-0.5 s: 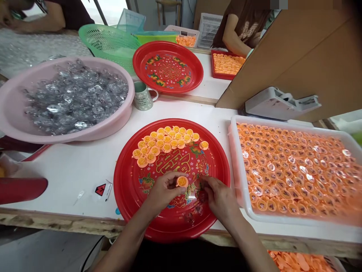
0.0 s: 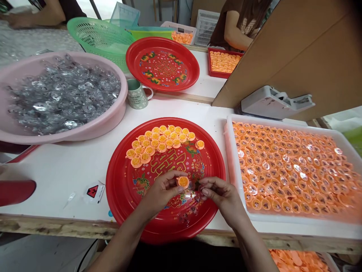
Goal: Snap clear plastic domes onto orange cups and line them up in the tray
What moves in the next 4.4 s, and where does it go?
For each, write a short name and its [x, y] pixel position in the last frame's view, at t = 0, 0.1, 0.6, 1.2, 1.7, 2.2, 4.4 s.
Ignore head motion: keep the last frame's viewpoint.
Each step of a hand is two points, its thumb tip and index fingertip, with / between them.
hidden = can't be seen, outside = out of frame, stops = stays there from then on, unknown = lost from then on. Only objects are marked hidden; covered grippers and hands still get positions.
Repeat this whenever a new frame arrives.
orange cup: [183, 182] [186, 183] [196, 192] [197, 192] [200, 191] [201, 183] [334, 205]
clear plastic dome: [196, 185] [198, 185] [198, 191] [198, 191] [200, 188] [201, 181] [335, 204]
left hand: [186, 188]/[187, 176] [188, 188]/[188, 178] [196, 197]/[200, 189] [198, 199]/[207, 181] [192, 193]/[203, 187] [201, 189]/[205, 178] [207, 150]/[202, 145]
right hand: [202, 190]/[202, 184] [202, 189]/[204, 186] [200, 191]/[201, 189] [202, 192]/[201, 195] [206, 194]/[202, 188] [209, 194]/[206, 182] [336, 197]/[334, 194]

